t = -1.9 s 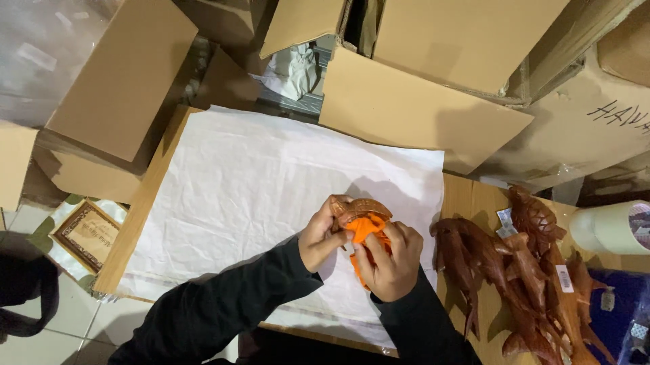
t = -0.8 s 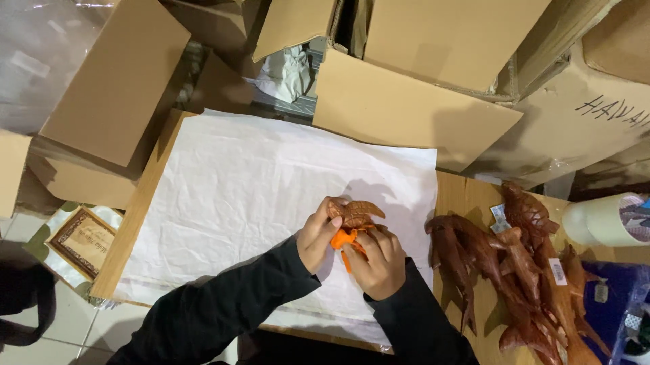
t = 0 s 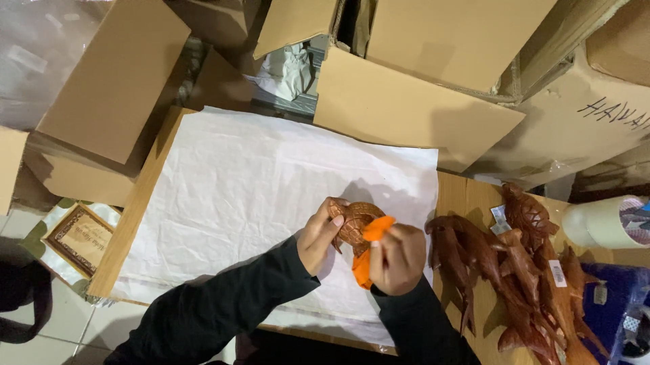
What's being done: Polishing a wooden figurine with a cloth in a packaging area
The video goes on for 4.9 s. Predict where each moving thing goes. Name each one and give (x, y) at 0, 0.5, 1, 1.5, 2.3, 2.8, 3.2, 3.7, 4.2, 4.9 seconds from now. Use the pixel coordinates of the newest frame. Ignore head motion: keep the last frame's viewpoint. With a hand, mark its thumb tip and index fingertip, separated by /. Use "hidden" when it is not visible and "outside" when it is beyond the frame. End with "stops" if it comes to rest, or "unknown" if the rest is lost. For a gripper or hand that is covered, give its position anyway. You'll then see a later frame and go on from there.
carved wooden turtle figurine: (356, 225) (360, 223) (355, 223) (354, 226) (353, 217) (355, 219) (353, 215) (351, 211) (349, 211) (352, 216)
orange polishing cloth: (370, 248) (353, 247) (367, 245) (370, 245) (362, 247) (377, 257) (365, 247) stops
left hand: (342, 216)/(353, 211) (342, 219)/(355, 213) (343, 214)/(352, 202) (347, 216)/(353, 209) (342, 210)/(348, 202) (349, 211)/(352, 183) (347, 209)/(348, 181) (343, 214)/(339, 180) (341, 217)/(344, 190) (349, 215)/(349, 197)
right hand: (378, 238)/(377, 251) (361, 247)/(358, 247) (368, 234)/(371, 235) (369, 228)/(378, 231) (355, 243)/(366, 245) (390, 237)/(398, 238) (352, 241)/(365, 230) (353, 234)/(362, 233) (357, 228)/(366, 230) (362, 228)/(368, 235)

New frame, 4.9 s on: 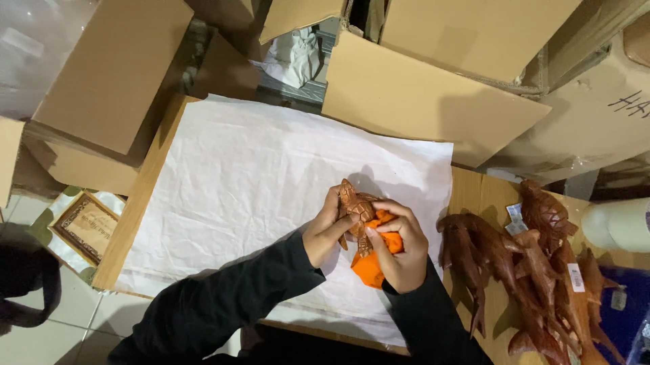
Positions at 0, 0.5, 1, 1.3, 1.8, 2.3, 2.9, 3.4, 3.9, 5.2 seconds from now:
carved wooden turtle figurine: (360, 213) (362, 214) (362, 216) (365, 225) (359, 226) (357, 239) (356, 236) (347, 221) (349, 218) (350, 215)
left hand: (357, 213)/(357, 193) (355, 212)/(360, 204) (351, 214)/(358, 208) (354, 218)/(361, 214) (358, 222)/(363, 208) (359, 226)/(363, 217) (353, 219)/(357, 216) (338, 203)/(342, 198) (340, 200)/(344, 195) (344, 199)/(347, 195)
right hand: (370, 227)/(376, 234) (367, 226)/(378, 234) (363, 229)/(376, 236) (377, 221)/(387, 232) (368, 238)/(376, 244) (364, 238)/(369, 237) (369, 235)/(375, 235) (368, 239)/(374, 240) (360, 241)/(368, 240) (355, 237)/(360, 237)

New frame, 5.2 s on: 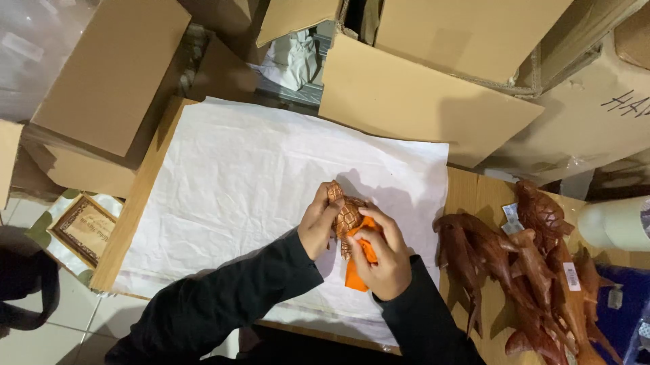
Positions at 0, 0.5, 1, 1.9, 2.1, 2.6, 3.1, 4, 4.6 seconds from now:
carved wooden turtle figurine: (346, 216) (348, 217) (349, 223) (346, 230) (347, 232) (345, 229) (348, 227) (343, 220) (349, 230)
right hand: (351, 238)/(356, 238) (355, 231)/(359, 230) (364, 227)/(375, 226) (361, 252)/(362, 249) (361, 258)/(365, 258) (360, 255)/(360, 259) (375, 230)/(376, 230) (373, 238)/(365, 241) (368, 238)/(368, 235)

